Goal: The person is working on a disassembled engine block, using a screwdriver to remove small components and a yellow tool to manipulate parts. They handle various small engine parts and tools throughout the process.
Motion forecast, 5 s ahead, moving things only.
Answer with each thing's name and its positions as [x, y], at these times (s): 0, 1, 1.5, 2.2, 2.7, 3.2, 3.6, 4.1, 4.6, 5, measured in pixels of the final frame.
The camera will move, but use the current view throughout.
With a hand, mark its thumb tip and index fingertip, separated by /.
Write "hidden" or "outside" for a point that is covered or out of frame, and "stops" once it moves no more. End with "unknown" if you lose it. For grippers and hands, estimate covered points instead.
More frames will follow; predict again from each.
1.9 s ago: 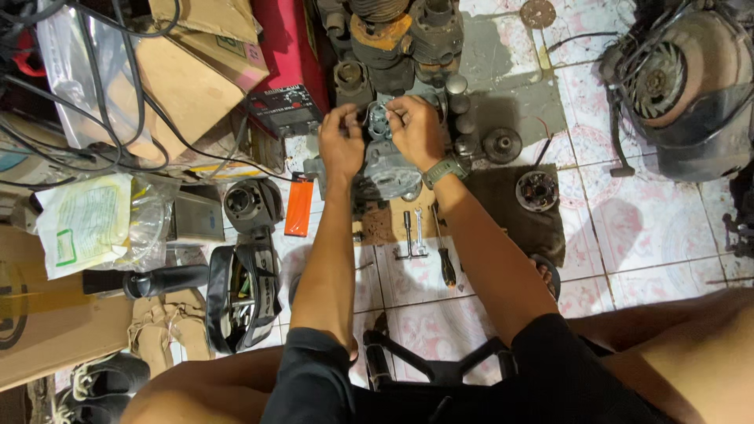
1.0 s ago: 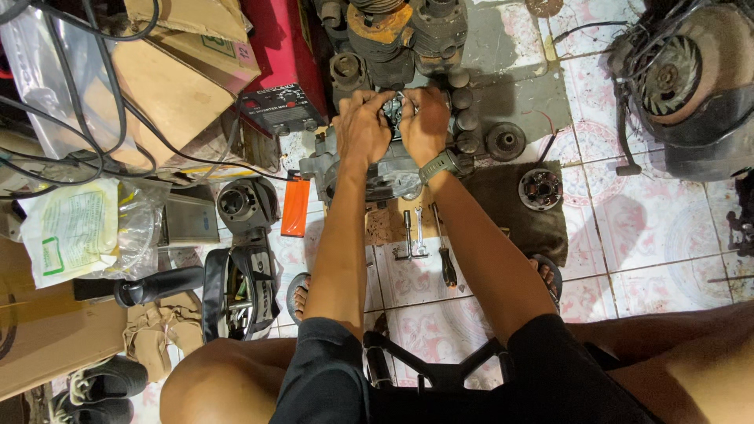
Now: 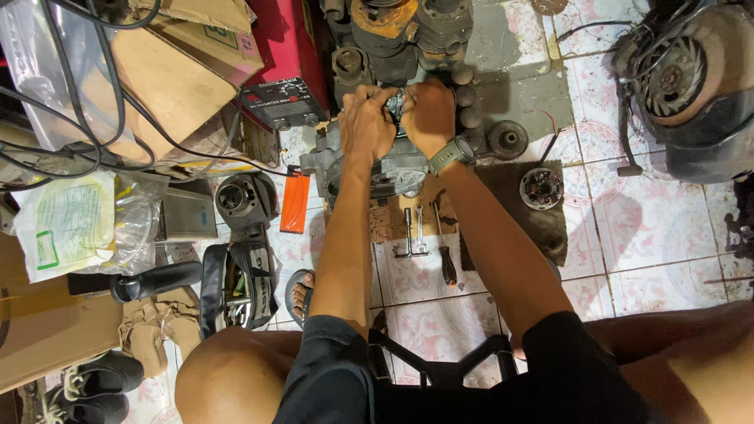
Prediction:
small metal hex key: [401, 98] [400, 90] [398, 89] [384, 84] [366, 90] [376, 105] [404, 88] [380, 87] [376, 95] [400, 89]
left hand: [381, 113]/[397, 92] [382, 118]/[391, 88] [365, 112]/[373, 91] [357, 104]/[365, 98] [351, 107]/[354, 93] [354, 100]/[361, 92] [363, 105]/[369, 97] [361, 106]/[367, 95] [365, 102]/[368, 95] [376, 111]/[384, 91]
right hand: [412, 99]/[414, 110] [426, 100]/[419, 94] [409, 85]/[424, 94] [397, 75]/[403, 51] [385, 89]/[366, 81] [383, 113]/[385, 106] [428, 92]/[421, 78] [387, 76]/[394, 62] [375, 97]/[382, 95] [417, 95]/[409, 86]

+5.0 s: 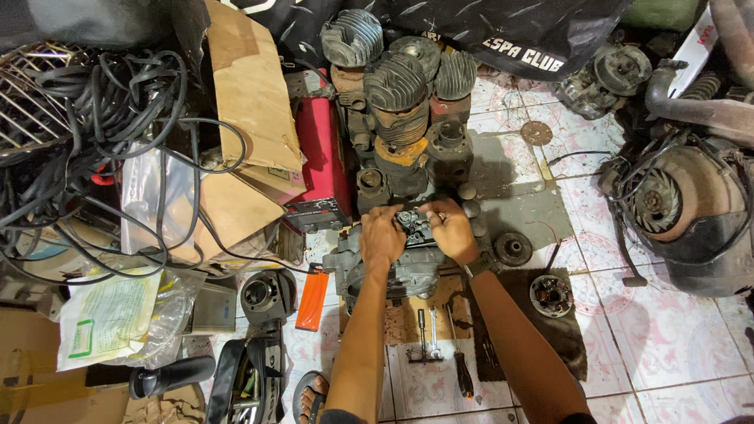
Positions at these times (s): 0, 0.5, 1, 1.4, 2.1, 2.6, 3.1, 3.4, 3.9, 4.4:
small metal hex key: [415, 208] [398, 204] [396, 206] [406, 203] [409, 207] [405, 207] [408, 204] [410, 205] [414, 196] [410, 197]
left hand: [394, 226]/[402, 210] [397, 226]/[404, 209] [388, 220]/[387, 214] [400, 213]/[403, 208] stops
right hand: [429, 214]/[422, 206] [410, 199]/[415, 193] [411, 210]/[405, 202] [411, 202]/[413, 188] [418, 200]/[414, 194] [410, 203]/[416, 199] [413, 205]/[413, 198] [414, 205]/[413, 200] [412, 204]/[418, 199] [413, 203]/[409, 200]

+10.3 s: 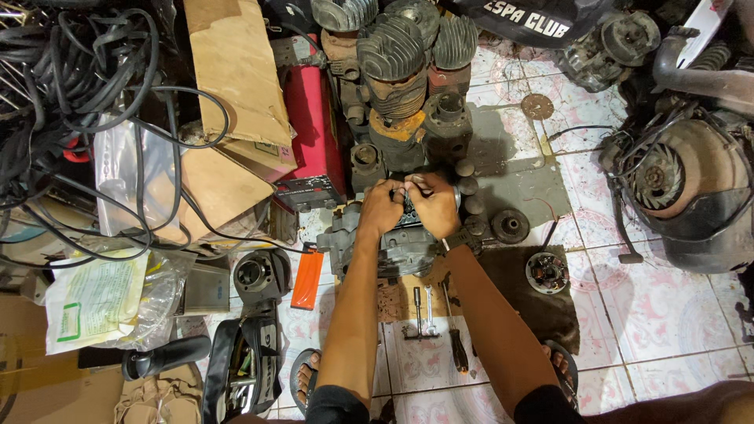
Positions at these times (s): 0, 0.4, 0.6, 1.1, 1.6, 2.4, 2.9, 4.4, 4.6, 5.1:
small metal hex key: [408, 181] [409, 183] [407, 183] [408, 183] [409, 183] [412, 183] [413, 180] [421, 178] [423, 177] [497, 208]
small metal bolt: hidden hidden hidden hidden hidden [408, 191] [406, 189] [413, 188] [415, 187] [483, 220]
left hand: [399, 192]/[403, 189] [399, 192]/[403, 190] [399, 192]/[403, 188] [399, 192]/[402, 189] [399, 192]/[403, 189] [405, 194]/[406, 187] [407, 191]/[404, 188] [411, 188]/[410, 184] [414, 187]/[411, 184] [483, 208]/[491, 203]
right hand: [407, 184]/[406, 178] [410, 181]/[409, 177] [407, 185]/[407, 177] [411, 187]/[412, 179] [411, 184]/[411, 177] [413, 182]/[413, 176] [413, 181]/[413, 174] [423, 179]/[425, 176] [425, 178]/[427, 174] [482, 213]/[485, 213]

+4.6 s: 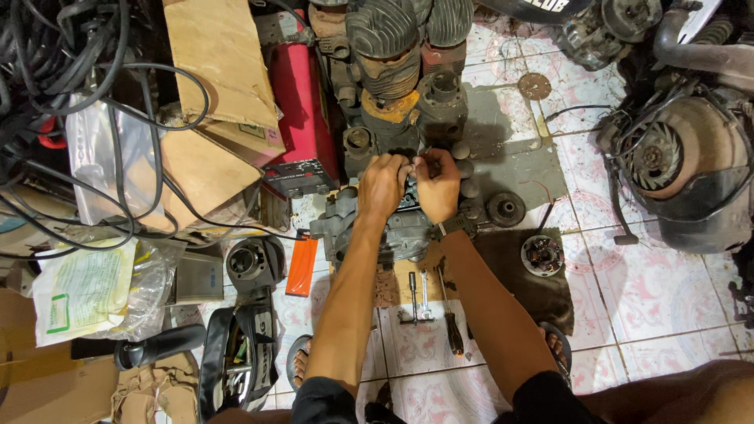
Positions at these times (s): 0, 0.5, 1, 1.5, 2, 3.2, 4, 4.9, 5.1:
small metal hex key: [417, 159] [493, 190] [486, 249] [445, 278] [439, 284] [426, 192] [392, 191] [386, 192] [383, 187]
small metal bolt: [409, 170] [478, 202] [512, 275] [488, 276] [483, 292] hidden hidden hidden hidden
left hand: [408, 170]/[405, 167] [479, 190]/[486, 185] [496, 249]/[495, 243] [447, 278]/[451, 274] [444, 285]/[449, 284] [379, 188]/[381, 181] [367, 192]/[379, 183] stops
right hand: [420, 160]/[421, 156] [477, 196]/[481, 195] [515, 276]/[521, 284] [488, 280]/[491, 285] [491, 280]/[495, 288] [429, 198]/[431, 187] [393, 194]/[394, 192] stops

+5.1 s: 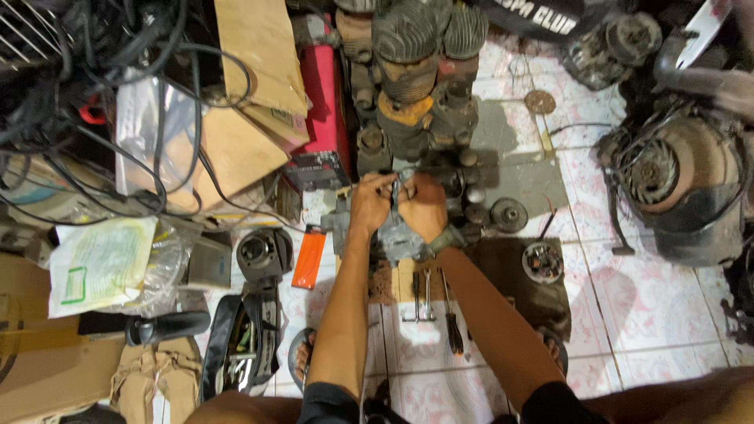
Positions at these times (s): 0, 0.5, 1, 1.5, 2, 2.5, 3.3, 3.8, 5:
small metal hex key: [399, 184] [397, 186] [397, 187] [406, 183] [408, 177] [398, 183] [383, 170] [378, 179] [396, 182]
left hand: [388, 187]/[396, 177] [395, 187]/[396, 180] [395, 188]/[396, 182] [396, 189]/[397, 182] [398, 188]/[396, 182] [397, 189]/[395, 184] [376, 171]/[375, 158] [369, 169]/[370, 190] [396, 189]/[397, 182]
right hand: [405, 191]/[410, 193] [402, 191]/[407, 191] [403, 192]/[408, 191] [407, 189]/[417, 184] [409, 179]/[431, 170] [406, 179]/[410, 169] [399, 184]/[389, 171] [382, 184]/[389, 181] [410, 182]/[405, 172]

